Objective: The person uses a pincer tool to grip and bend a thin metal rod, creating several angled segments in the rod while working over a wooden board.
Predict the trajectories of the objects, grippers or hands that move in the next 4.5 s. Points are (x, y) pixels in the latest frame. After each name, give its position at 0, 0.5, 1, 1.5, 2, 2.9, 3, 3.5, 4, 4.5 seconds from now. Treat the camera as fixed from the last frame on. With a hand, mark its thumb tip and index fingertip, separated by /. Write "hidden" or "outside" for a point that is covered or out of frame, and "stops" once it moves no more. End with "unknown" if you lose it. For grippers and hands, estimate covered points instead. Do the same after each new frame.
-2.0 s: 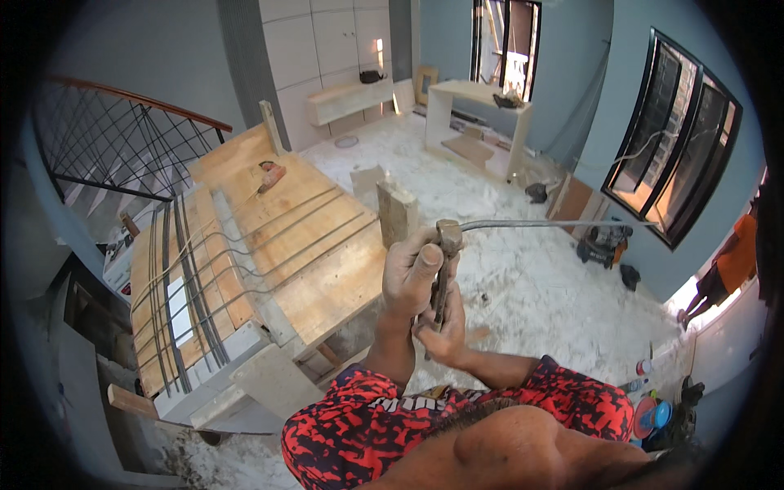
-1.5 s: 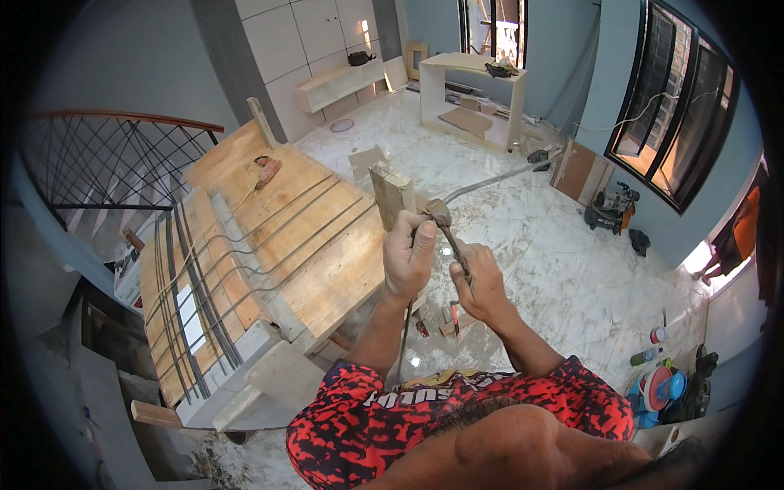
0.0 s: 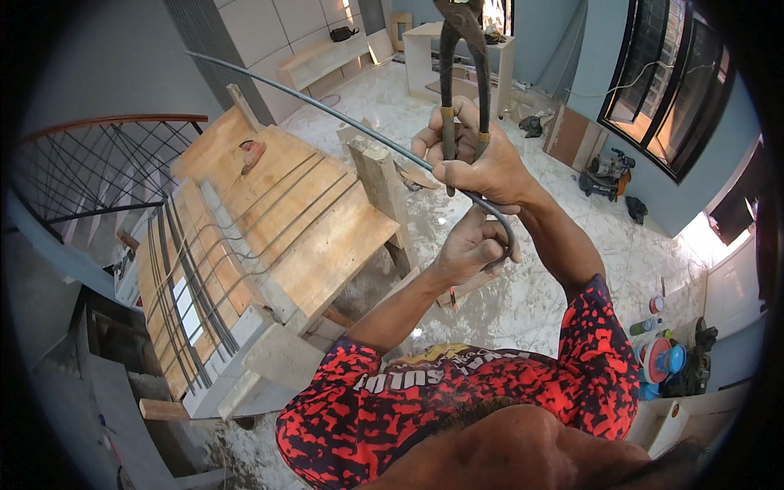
metal pincers: (464, 73) (384, 104) (458, 189) (476, 203) (473, 209) (468, 226) (469, 230) (473, 288) (485, 301) (490, 301)
thin gray metal rod: (490, 209) (480, 220) (435, 237) (445, 242) (438, 236) (440, 248) (439, 252) (437, 302) (448, 307) (452, 311)
left hand: (492, 246)/(512, 207) (489, 219)/(494, 220) (452, 249)/(468, 242) (462, 253)/(476, 241) (462, 257)/(476, 237) (460, 264)/(477, 255) (459, 266)/(477, 261) (448, 320)/(463, 335) (458, 322)/(464, 342) (463, 325)/(465, 340)
right hand: (436, 170)/(434, 125) (413, 192)/(406, 152) (489, 204)/(483, 192) (520, 193)/(494, 171) (508, 183)/(500, 171) (515, 223)/(504, 206) (525, 230)/(506, 215) (532, 296)/(504, 287) (528, 313)/(503, 303) (538, 309)/(511, 296)

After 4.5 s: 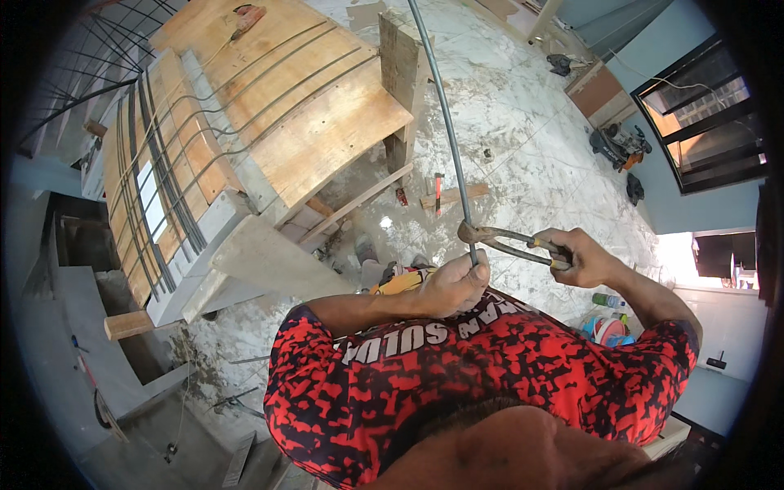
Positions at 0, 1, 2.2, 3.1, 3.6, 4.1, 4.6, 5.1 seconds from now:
metal pincers: (512, 244) (481, 238) (483, 233) (468, 261) (468, 266) (469, 255) (471, 233) (472, 187)
thin gray metal rod: (472, 244) (452, 226) (441, 218) (430, 226) (425, 233) (429, 227) (429, 202) (440, 135)
left hand: (486, 268)/(480, 283) (460, 247)/(461, 264) (455, 233)/(463, 252) (457, 266)/(484, 240) (459, 279)/(481, 245) (478, 266)/(477, 252) (480, 228)/(477, 225) (475, 141)/(483, 160)
right hand: (559, 272)/(537, 247) (498, 278)/(491, 255) (526, 283)/(516, 260) (513, 311)/(506, 282) (517, 310)/(506, 282) (509, 310)/(507, 293) (501, 290)/(497, 271) (477, 246)/(470, 218)

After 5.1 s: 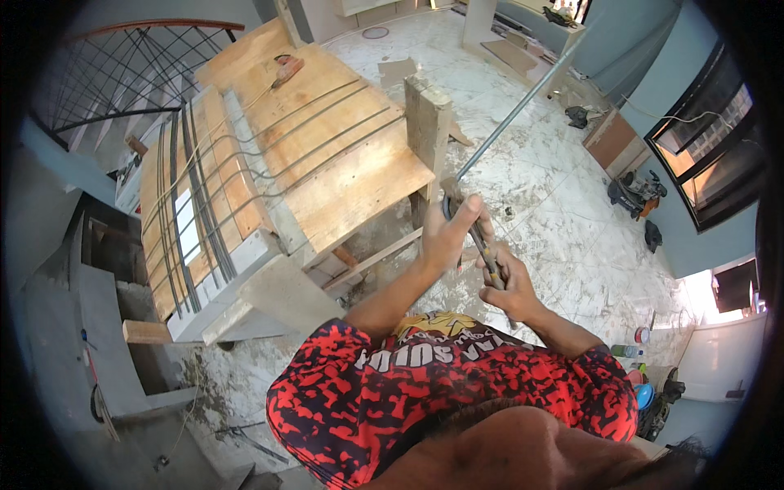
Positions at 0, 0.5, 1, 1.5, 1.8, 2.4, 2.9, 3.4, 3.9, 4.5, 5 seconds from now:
metal pincers: (479, 239) (506, 245) (518, 247) (512, 262) (509, 269) (505, 275) (502, 252) (510, 230) (522, 210) (502, 235) (544, 214)
thin gray metal rod: (450, 192) (477, 220) (480, 221) (475, 229) (474, 235) (468, 233) (473, 205) (485, 207) (477, 214) (435, 197) (469, 203)
left hand: (476, 196)/(486, 213) (493, 236)/(495, 265) (495, 248)/(478, 276) (492, 263)/(484, 281) (517, 291)/(516, 263) (509, 275)/(505, 269) (509, 242)/(508, 247) (482, 213)/(496, 221) (463, 217)/(479, 246) (420, 194)/(438, 215) (474, 214)/(476, 215)
right hand: (483, 292)/(477, 267) (524, 305)/(516, 276) (560, 290)/(546, 262) (549, 307)/(537, 284) (546, 317)/(533, 294) (531, 318)/(525, 297) (522, 306)/(517, 281) (533, 270)/(530, 240) (542, 244)/(538, 212) (528, 265)/(514, 237) (537, 251)/(522, 202)

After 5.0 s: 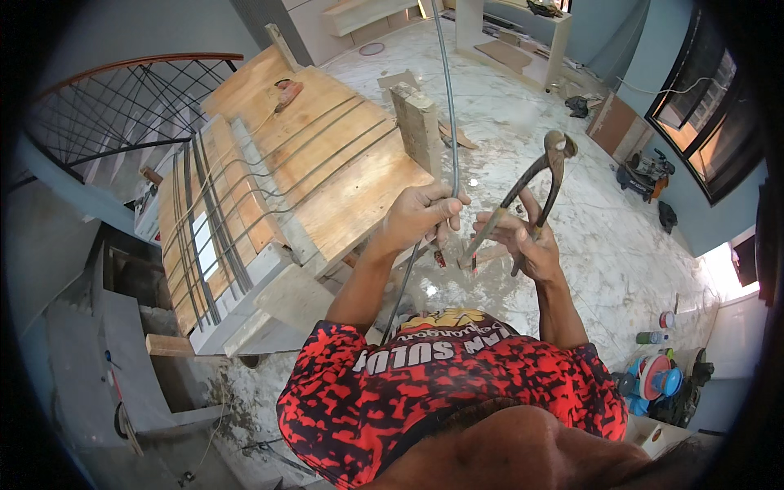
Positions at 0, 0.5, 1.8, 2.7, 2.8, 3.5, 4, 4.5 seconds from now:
metal pincers: (530, 194) (515, 159) (500, 250) (483, 209) (484, 206) (492, 211) (489, 211) (476, 204)
thin gray metal rod: (454, 192) (484, 213) (434, 192) (443, 181) (440, 179) (436, 181) stops
left hand: (458, 201)/(465, 204) (485, 233)/(482, 222) (420, 228)/(424, 220) (432, 215)/(432, 201) (431, 215)/(429, 200) (425, 219)/(425, 207) stops
right hand: (525, 230)/(510, 186) (510, 193)/(503, 156) (493, 283)/(494, 253) (504, 239)/(491, 211) (502, 235)/(491, 208) (511, 244)/(501, 217) (510, 244)/(500, 216) (502, 238)/(487, 206)

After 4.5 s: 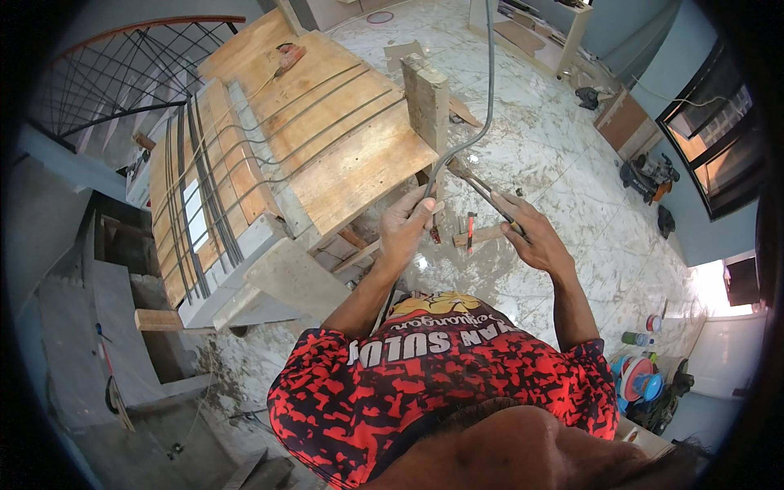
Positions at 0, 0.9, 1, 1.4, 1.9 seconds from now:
metal pincers: (484, 191) (471, 188) (468, 189) stops
right hand: (507, 229)/(496, 194) (480, 224)/(478, 191) (473, 226)/(475, 191) (461, 232)/(467, 193) (467, 232)/(471, 191)

